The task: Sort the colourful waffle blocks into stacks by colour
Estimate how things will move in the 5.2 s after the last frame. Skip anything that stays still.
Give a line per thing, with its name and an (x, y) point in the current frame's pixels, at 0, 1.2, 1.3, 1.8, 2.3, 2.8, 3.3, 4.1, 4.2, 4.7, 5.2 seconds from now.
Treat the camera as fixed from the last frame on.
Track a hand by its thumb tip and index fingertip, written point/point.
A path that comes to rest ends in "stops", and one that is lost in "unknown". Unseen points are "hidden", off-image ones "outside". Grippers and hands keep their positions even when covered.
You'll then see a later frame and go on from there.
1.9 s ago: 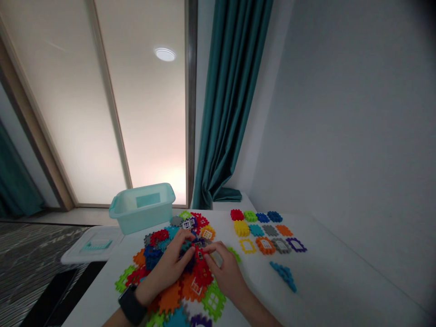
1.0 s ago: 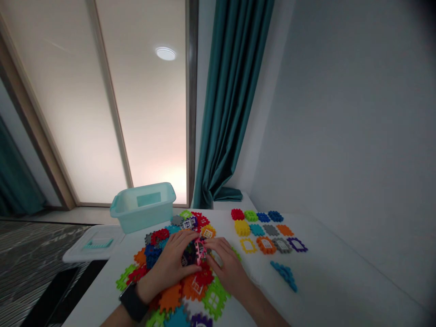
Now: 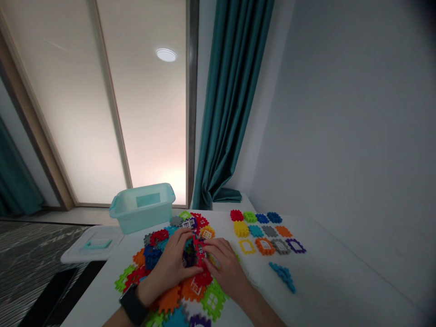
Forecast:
red triangular waffle block: (199, 251) (220, 254) (227, 255) (290, 264) (300, 272) stops
left hand: (198, 268)/(196, 238) (210, 257)/(210, 259) (216, 256)/(216, 258) (258, 275)/(269, 266) (279, 295)/(288, 282) (280, 300)/(290, 283) (278, 299)/(288, 283) (206, 261)/(215, 248) (202, 260)/(209, 249) (183, 253)/(188, 247) (181, 280)/(183, 259)
right hand: (207, 258)/(201, 253) (224, 261)/(218, 258) (229, 262)/(224, 257) (290, 271)/(287, 265) (300, 277)/(297, 275) (306, 285)/(295, 274) (308, 283)/(297, 271) (233, 259)/(225, 251) (225, 259)/(218, 251) (213, 270)/(204, 257) (213, 268)/(205, 258)

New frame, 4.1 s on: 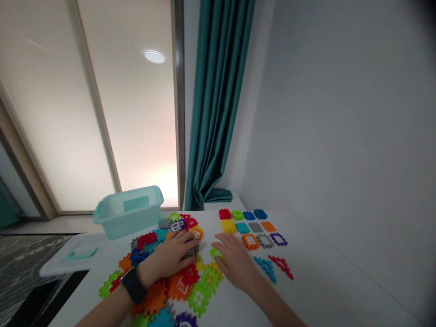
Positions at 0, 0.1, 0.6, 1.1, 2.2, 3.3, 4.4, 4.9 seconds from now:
purple block with white window: (169, 264) (169, 264) (169, 264) (168, 264) (185, 258) (193, 259) (190, 251) (190, 251)
left hand: (194, 261)/(202, 247) (189, 259)/(197, 248) (170, 254)/(176, 248) (168, 281)/(170, 260) (177, 270)/(180, 260) (187, 270)/(189, 248) (185, 262)/(186, 243) (184, 265)/(186, 245)
right hand: (220, 257)/(212, 249) (213, 257)/(205, 250) (201, 269)/(192, 257) (200, 266)/(192, 257) (198, 269)/(189, 258) (201, 252)/(201, 259) (202, 263)/(191, 257) (203, 260)/(192, 256)

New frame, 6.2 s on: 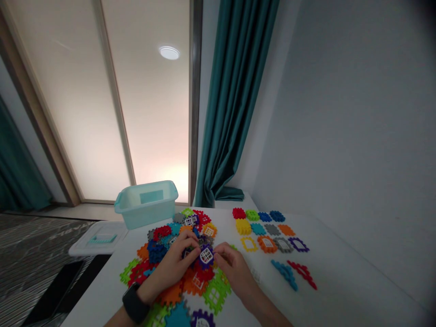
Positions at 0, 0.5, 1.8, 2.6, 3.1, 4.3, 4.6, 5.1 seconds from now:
purple block with white window: (206, 256) (206, 256) (235, 252) (303, 243) (301, 244) stops
left hand: (200, 248)/(198, 257) (202, 264)/(203, 257) (228, 264)/(227, 252) (280, 262)/(279, 253) (285, 264)/(288, 253) (263, 253)/(264, 247) (229, 243)/(231, 237) (194, 241)/(197, 239)
right hand: (213, 253)/(213, 262) (222, 257)/(211, 257) (237, 263)/(232, 250) (306, 251)/(299, 242) (304, 252)/(296, 243) (289, 242)/(281, 236) (262, 234)/(255, 229) (222, 243)/(216, 239)

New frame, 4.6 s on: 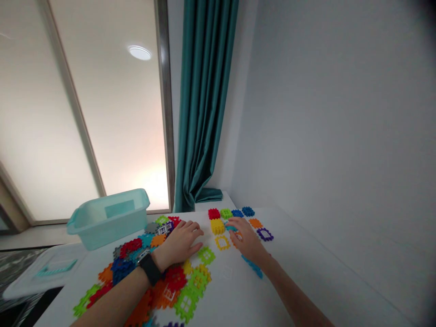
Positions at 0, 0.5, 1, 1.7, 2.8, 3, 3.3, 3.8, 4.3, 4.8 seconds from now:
turquoise square waffle block: hidden hidden hidden (159, 251) (176, 261) (177, 261) (176, 259) (177, 259) (175, 255) (177, 267)
left hand: (202, 245)/(204, 239) (165, 249)/(170, 247) (152, 265)/(159, 257) (159, 257)/(156, 251) (166, 276)/(165, 267) (167, 274)/(169, 263) (168, 272)/(170, 260) (171, 273)/(172, 254) (172, 270)/(167, 258) (174, 282)/(176, 258)
right hand: (232, 231)/(226, 227) (195, 246)/(190, 244) (187, 266)/(179, 263) (187, 267)/(177, 264) (183, 274)/(176, 254) (184, 272)/(177, 255) (184, 270)/(177, 251) (186, 270)/(177, 250) (184, 258)/(181, 250) (185, 260)/(182, 258)

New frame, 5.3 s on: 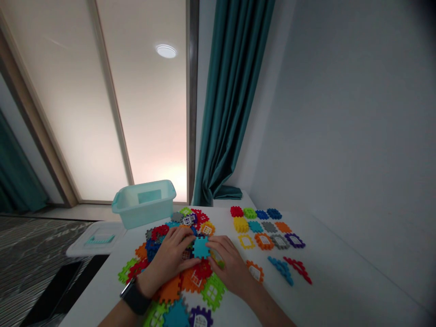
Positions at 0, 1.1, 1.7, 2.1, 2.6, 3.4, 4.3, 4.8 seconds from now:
turquoise square waffle block: (200, 248) (206, 250) (202, 246) (203, 247) (209, 245) (243, 229) (255, 225) (255, 226)
left hand: (199, 258)/(197, 241) (199, 249)/(196, 259) (201, 259)/(197, 245) (198, 258)/(197, 240) (205, 259)/(203, 240) (240, 239)/(237, 225) (230, 237)/(230, 235) (230, 239)/(230, 236)
right hand: (212, 258)/(204, 249) (214, 244)/(214, 252) (214, 254)/(208, 251) (213, 255)/(207, 252) (219, 257)/(212, 249) (252, 237)/(245, 232) (265, 231)/(259, 226) (264, 232)/(259, 228)

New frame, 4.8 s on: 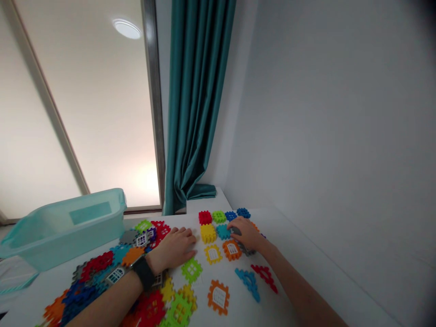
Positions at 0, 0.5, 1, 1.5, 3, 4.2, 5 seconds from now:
orange block with white window: (219, 297) (219, 297) (219, 297) (218, 299) (203, 294) (154, 299) (155, 294)
left hand: (195, 253)/(195, 249) (195, 256)/(195, 251) (198, 278)/(200, 268) (210, 316)/(210, 285) (199, 314)/(194, 284) (149, 310)/(151, 285) (144, 291)/(152, 284)
right hand: (233, 235)/(228, 232) (233, 233)/(229, 230) (230, 259)/(224, 256) (224, 313)/(220, 295) (217, 306)/(205, 282) (165, 283)/(163, 278) (165, 281)/(172, 279)

